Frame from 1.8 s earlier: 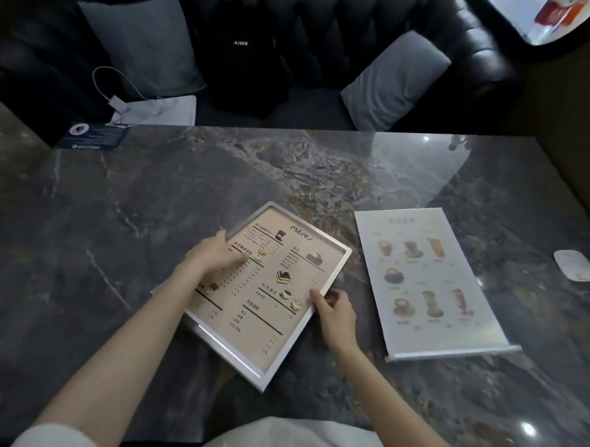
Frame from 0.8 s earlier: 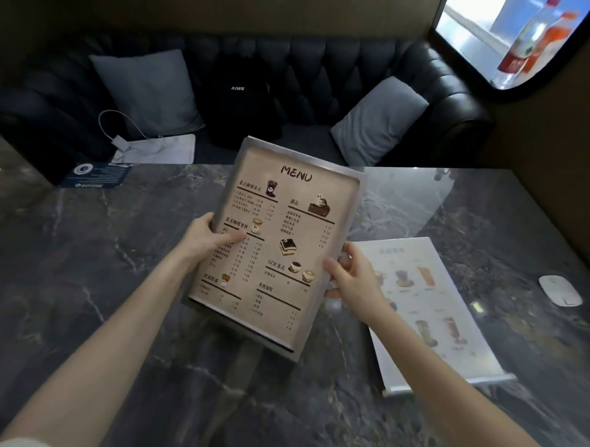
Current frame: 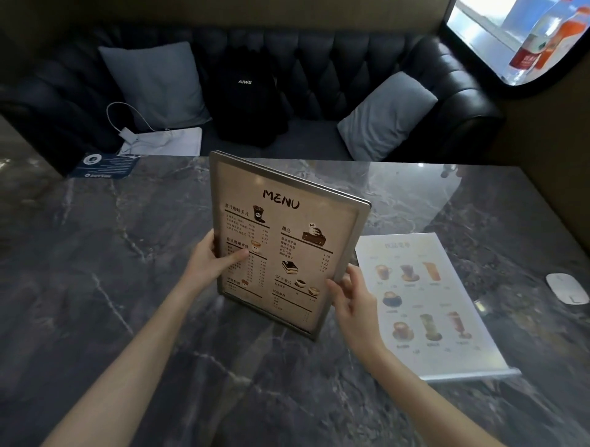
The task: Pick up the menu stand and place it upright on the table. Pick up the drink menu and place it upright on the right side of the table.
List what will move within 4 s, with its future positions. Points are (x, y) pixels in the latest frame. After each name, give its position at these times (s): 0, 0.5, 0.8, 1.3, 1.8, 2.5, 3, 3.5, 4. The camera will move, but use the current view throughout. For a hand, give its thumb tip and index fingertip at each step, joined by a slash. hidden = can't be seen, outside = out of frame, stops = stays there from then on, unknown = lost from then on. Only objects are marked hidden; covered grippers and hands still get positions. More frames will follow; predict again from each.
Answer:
white acrylic drink menu: (420, 301) (420, 301) (420, 301) (418, 301) (427, 297) (540, 264) outside outside outside
left hand: (250, 252)/(240, 232) (256, 266)/(232, 237) (318, 293)/(309, 286) (408, 349)/(361, 299) (410, 336)/(384, 323) (488, 242)/(471, 255) outside outside outside
right hand: (330, 282)/(330, 267) (328, 286)/(325, 278) (403, 286)/(398, 279) (463, 350)/(481, 314) (472, 351)/(486, 326) (562, 330)/(573, 319) outside outside outside

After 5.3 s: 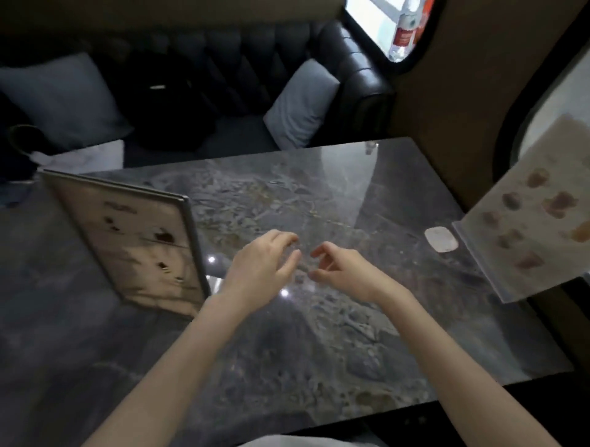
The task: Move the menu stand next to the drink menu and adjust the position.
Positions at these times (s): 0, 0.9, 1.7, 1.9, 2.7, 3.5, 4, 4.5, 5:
metal-framed brown menu stand: (143, 253) (159, 252) (193, 232) (243, 211) (435, 148) (454, 146) (453, 150) stops
left hand: (301, 247)/(296, 235) (91, 242)/(125, 242) (132, 210)/(157, 222) (187, 187)/(207, 200) (392, 118)/(401, 134) (423, 113)/(436, 125) (423, 121)/(436, 130) (423, 122)/(435, 131) (423, 124)/(421, 135)
right hand: (304, 271)/(308, 255) (197, 287)/(195, 275) (232, 273)/(229, 263) (283, 251)/(277, 240) (469, 186)/(464, 179) (463, 184)/(462, 182) (459, 185)/(455, 182) (458, 187)/(455, 183) (459, 188)/(458, 188)

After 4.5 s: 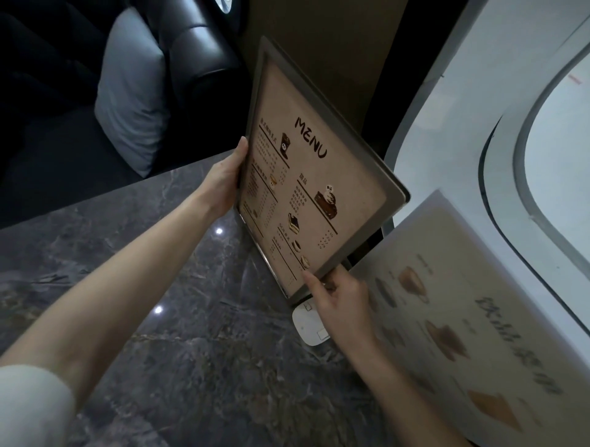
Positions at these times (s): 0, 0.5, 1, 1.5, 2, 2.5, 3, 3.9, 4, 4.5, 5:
metal-framed brown menu stand: (294, 199) (295, 202) (295, 206) (295, 206) (297, 205) (306, 196) (322, 195) (332, 208) stops
white acrylic drink menu: (435, 346) (435, 346) (435, 346) (435, 346) (435, 346) (435, 346) (435, 346) (435, 346) (426, 333) (414, 316) (413, 321)
left hand: (246, 144)/(273, 154) (247, 149)/(259, 156) (271, 215)/(276, 242) (278, 258)/(292, 257) (277, 259)/(296, 260) (287, 250)/(293, 249) (295, 248)/(305, 247) (340, 305)/(353, 304) (361, 322)/(364, 303) (382, 363)/(367, 322) (370, 378)/(351, 333)
right hand: (306, 271)/(306, 255) (308, 273)/(313, 259) (302, 284)/(303, 258) (410, 142)/(367, 122) (354, 164)/(357, 184) (369, 143)/(370, 164) (399, 142)/(394, 167) (476, 187)/(446, 192) (513, 220)/(464, 206) (529, 296)/(513, 290) (555, 283)/(535, 269)

